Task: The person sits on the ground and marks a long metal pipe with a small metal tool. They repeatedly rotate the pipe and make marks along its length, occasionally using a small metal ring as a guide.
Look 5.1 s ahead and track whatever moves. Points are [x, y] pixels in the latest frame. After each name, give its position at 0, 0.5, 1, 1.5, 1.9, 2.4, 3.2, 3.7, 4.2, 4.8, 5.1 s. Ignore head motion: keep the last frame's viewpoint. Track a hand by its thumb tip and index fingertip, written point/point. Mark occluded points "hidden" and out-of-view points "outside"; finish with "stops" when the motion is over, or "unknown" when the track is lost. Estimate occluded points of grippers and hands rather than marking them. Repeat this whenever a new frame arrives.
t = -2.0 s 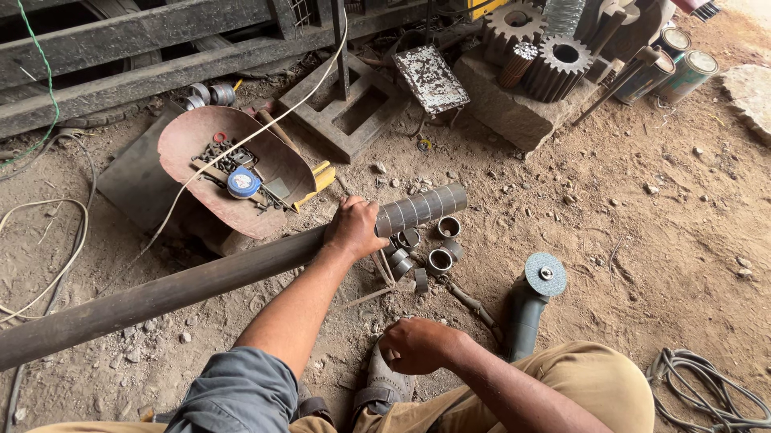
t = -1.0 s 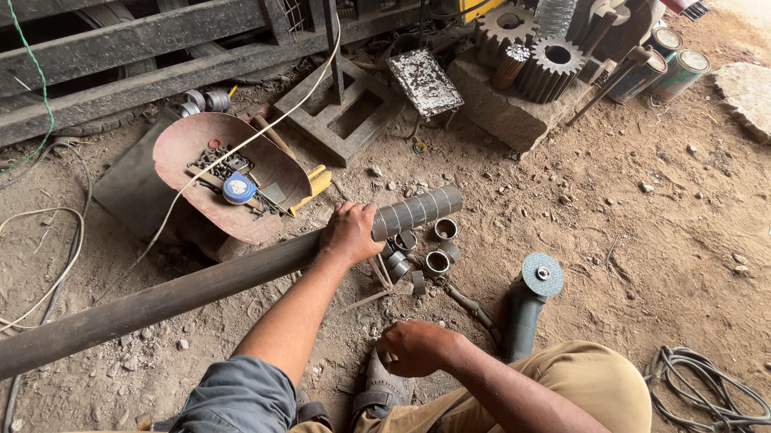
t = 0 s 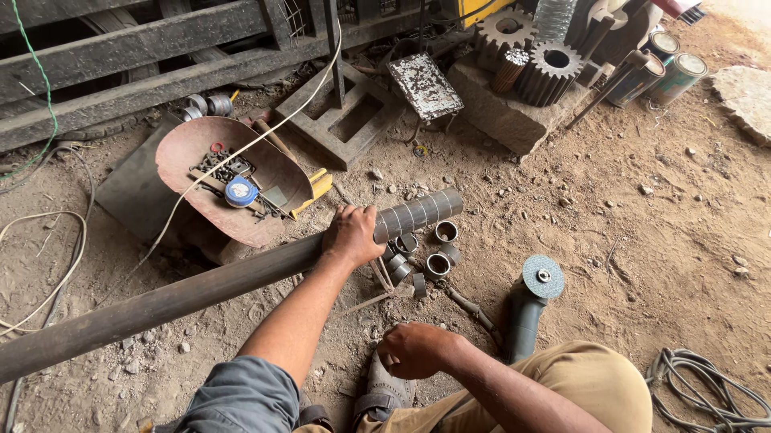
long metal pipe: [233, 280] [221, 286] [207, 286] [213, 277] [223, 280] [228, 280] [222, 283] [211, 284] [195, 295] stops
small marking tool: hidden [388, 361] [383, 362] [384, 363] [383, 365] [383, 367] [389, 368] [388, 364] [403, 308] [397, 207] [388, 210]
left hand: [383, 249]/[370, 219] [333, 279]/[325, 221] [253, 293]/[244, 246] [241, 296]/[250, 273] [242, 296]/[255, 277] [246, 299]/[254, 264] [255, 304]/[255, 262] [258, 290]/[249, 246] [259, 306]/[255, 252] [249, 291]/[254, 265] [264, 289]/[252, 251]
right hand: [390, 368]/[390, 364] [391, 369]/[389, 364] [389, 373]/[386, 370] [388, 374]/[385, 370] [387, 373]/[384, 370] [387, 374]/[388, 373] [388, 377]/[385, 372] [389, 375]/[388, 370] [389, 314]/[392, 312] [386, 211]/[387, 207] [380, 214]/[380, 210]

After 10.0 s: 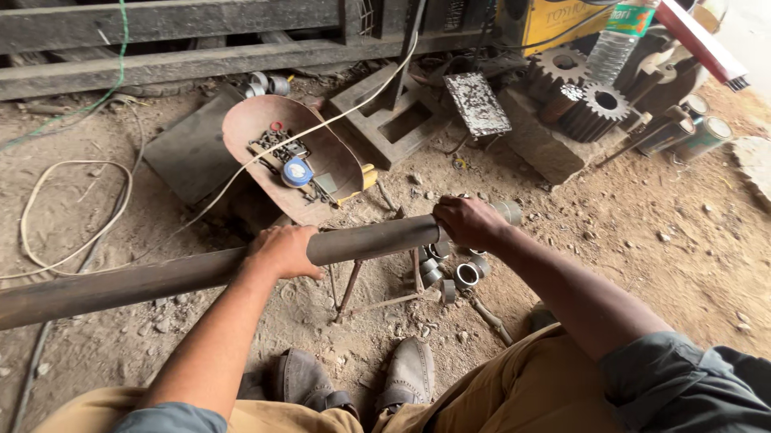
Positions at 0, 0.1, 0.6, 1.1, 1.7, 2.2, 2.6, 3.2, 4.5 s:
left hand: [320, 277]/[312, 235] [316, 272]/[311, 236] [322, 274]/[313, 238] [317, 272]/[314, 228] [305, 270]/[308, 244] [322, 277]/[311, 239] [327, 269]/[317, 226] [316, 265]/[307, 243] [316, 271]/[314, 232]
right hand: [435, 219]/[438, 219] [436, 218]/[437, 216] [438, 215]/[442, 214] [437, 209]/[440, 209] [442, 214]/[443, 213] [438, 213]/[437, 212] [447, 208]/[444, 209] [447, 209]/[446, 209] [448, 215]/[449, 213]

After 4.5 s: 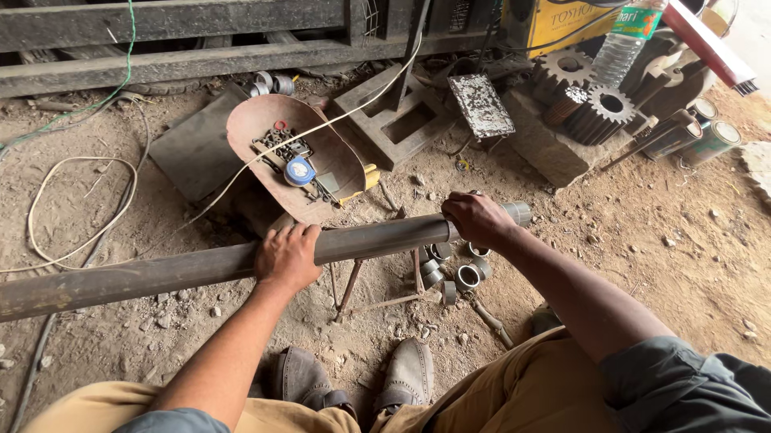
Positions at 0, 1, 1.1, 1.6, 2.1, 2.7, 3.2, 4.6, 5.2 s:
long metal pipe: [265, 257] [294, 244] [302, 247] [309, 240] [306, 240] [300, 238] [299, 240] [289, 239] [291, 242]
metal guide ring: [453, 229] [458, 219] [458, 219] [457, 217] [450, 214] [445, 214] [441, 215] [439, 215] [461, 217]
left hand: [315, 269]/[313, 231] [357, 244]/[337, 193] [385, 245]/[371, 190] [459, 243]/[446, 190] [447, 239]/[436, 197] [444, 239]/[431, 199] [439, 237]/[426, 200] [437, 237]/[427, 204] [427, 253]/[435, 198]
right hand: [446, 214]/[447, 212] [417, 332]/[418, 334] [411, 342]/[409, 342] [419, 355]/[412, 352] [419, 357]/[415, 354] [411, 357]/[403, 351] [413, 360]/[410, 358] [416, 357]/[411, 354] [417, 349]/[411, 343]

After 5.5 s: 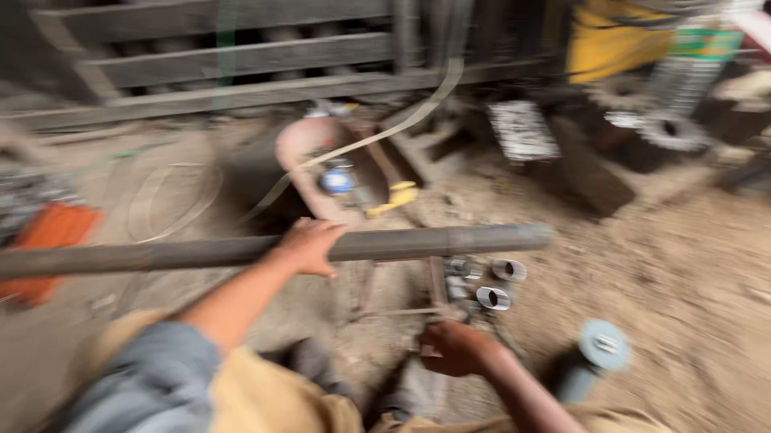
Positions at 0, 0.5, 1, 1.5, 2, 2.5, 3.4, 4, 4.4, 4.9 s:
long metal pipe: [275, 250] [250, 245] [324, 244] [336, 245] [330, 251] stops
metal guide ring: [460, 241] [460, 241] [460, 241] [477, 234] [473, 238] stops
left hand: [332, 276]/[346, 225] [321, 256]/[329, 232] [337, 262]/[339, 233] [475, 263]/[481, 208] [475, 264]/[468, 229] [470, 264]/[458, 237] stops
right hand: [423, 362]/[422, 354] [419, 358]/[420, 353] [411, 363]/[407, 352] [414, 369]/[412, 364] [422, 364]/[415, 358] [425, 366]/[423, 363] [426, 369]/[415, 356] [425, 368]/[412, 351] [427, 368]/[417, 358] [425, 369]/[418, 361]

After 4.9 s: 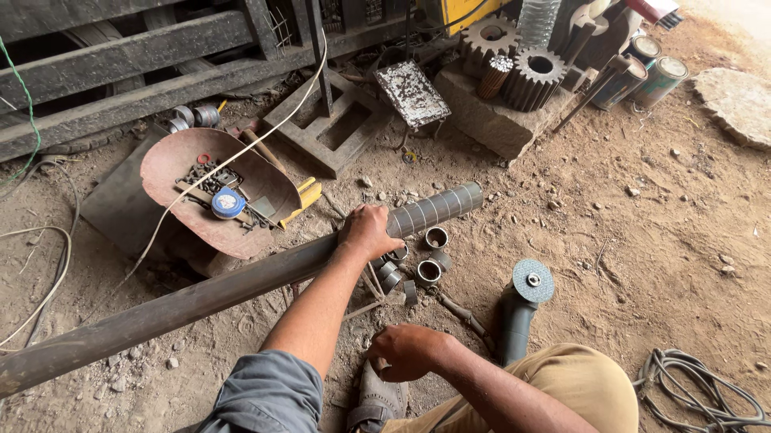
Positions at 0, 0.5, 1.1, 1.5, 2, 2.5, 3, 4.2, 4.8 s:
long metal pipe: [241, 285] [239, 280] [237, 281] [241, 277] [240, 278] [237, 286] [233, 282] [217, 290] [217, 295]
small marking tool: [381, 363] [376, 360] [374, 362] [377, 363] [375, 364] [372, 367] [376, 354] [410, 213] [404, 212]
left hand: [402, 247]/[381, 222] [397, 247]/[380, 199] [252, 298]/[245, 263] [242, 297]/[247, 281] [252, 298]/[246, 258] [250, 307]/[249, 274] [253, 303]/[243, 264] [257, 288]/[244, 259] [258, 293]/[245, 262]
right hand: [386, 374]/[377, 366] [379, 372]/[376, 365] [379, 374]/[375, 370] [378, 373]/[375, 370] [376, 375]/[378, 373] [375, 376]/[376, 373] [375, 364]/[373, 358] [399, 215]/[399, 210] [397, 216]/[393, 210]

